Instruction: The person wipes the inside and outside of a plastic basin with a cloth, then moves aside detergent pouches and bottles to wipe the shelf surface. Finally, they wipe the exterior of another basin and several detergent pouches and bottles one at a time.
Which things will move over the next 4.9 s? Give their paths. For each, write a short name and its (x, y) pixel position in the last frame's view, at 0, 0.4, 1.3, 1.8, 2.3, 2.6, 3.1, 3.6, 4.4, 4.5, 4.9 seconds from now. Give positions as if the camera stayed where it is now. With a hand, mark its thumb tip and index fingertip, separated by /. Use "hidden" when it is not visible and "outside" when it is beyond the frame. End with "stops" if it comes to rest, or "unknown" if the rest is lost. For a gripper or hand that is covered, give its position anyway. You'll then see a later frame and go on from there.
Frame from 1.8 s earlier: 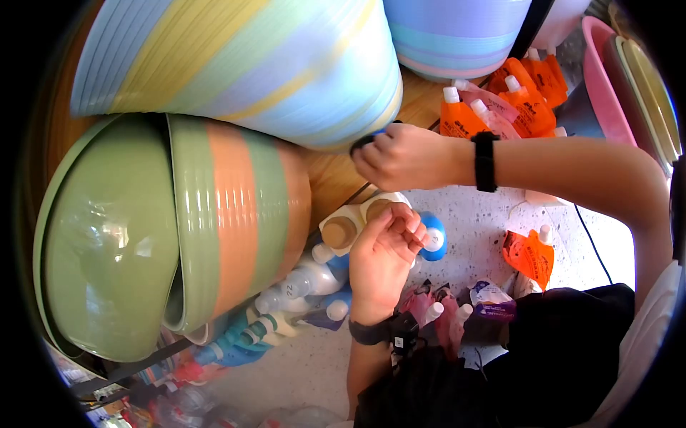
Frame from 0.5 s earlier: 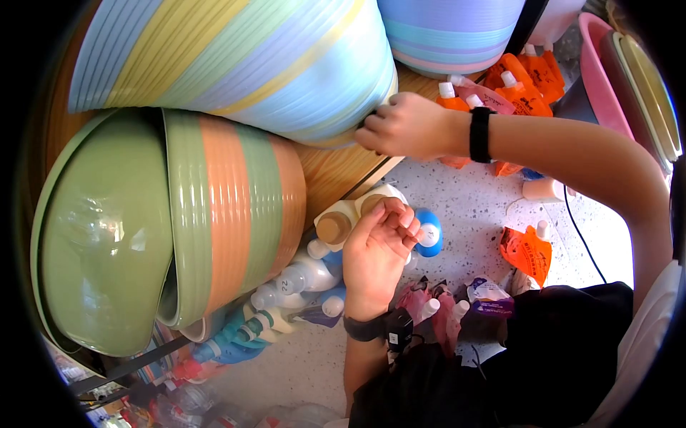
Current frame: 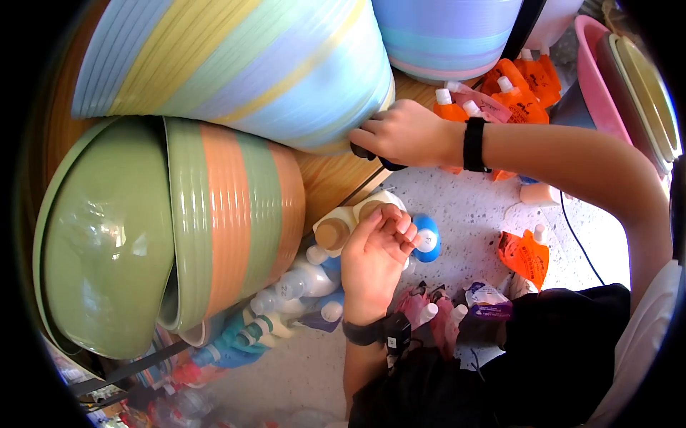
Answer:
blue and dark gray cloth: (375, 157) (407, 119) (379, 138) (366, 150) (392, 113) (376, 138) (280, 151) (355, 147) (366, 168) (359, 165) (360, 147)
left hand: (374, 212)/(390, 217) (376, 211)/(390, 216) (374, 212)/(390, 216) (374, 212)/(390, 217) (374, 211)/(389, 215) (374, 212)/(390, 214) (375, 212)/(393, 215) (384, 212)/(396, 224) (356, 235)/(364, 251) (354, 234)/(361, 249) (356, 231)/(366, 243)
right hand: (381, 142)/(373, 133) (403, 118)/(399, 103) (379, 132)/(393, 113) (356, 149)/(375, 132) (384, 112)/(398, 99) (371, 137)/(383, 116) (315, 177)/(303, 168) (352, 187)/(353, 179) (402, 163)/(399, 159) (394, 162)/(394, 157) (399, 145)/(397, 131)

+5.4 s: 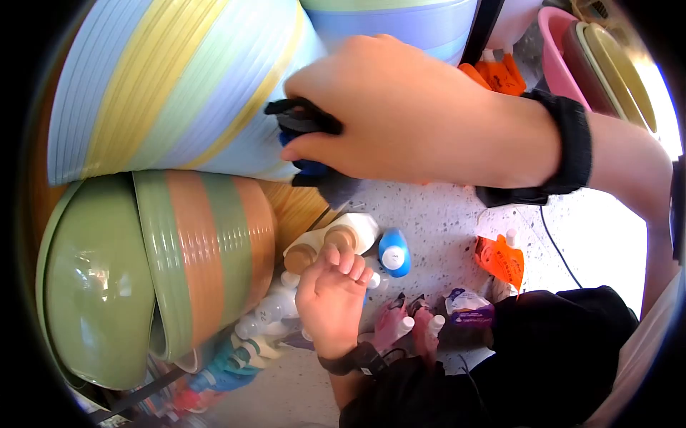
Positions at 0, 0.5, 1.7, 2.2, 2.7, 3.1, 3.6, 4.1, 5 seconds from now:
blue and dark gray cloth: (313, 150) (519, 64) (535, 162) (528, 166) stops
left hand: (320, 257)/(328, 261) (321, 249)/(328, 252) (329, 245)/(338, 241) (330, 243)/(339, 240) unknown
right hand: (323, 140)/(340, 117) (538, 45)/(541, 40) (562, 180)/(559, 157) (545, 173)/(549, 146) (560, 159)/(559, 146) (560, 162)/(563, 141) (548, 196)/(545, 186) (509, 251)/(509, 219) (513, 242)/(500, 215)

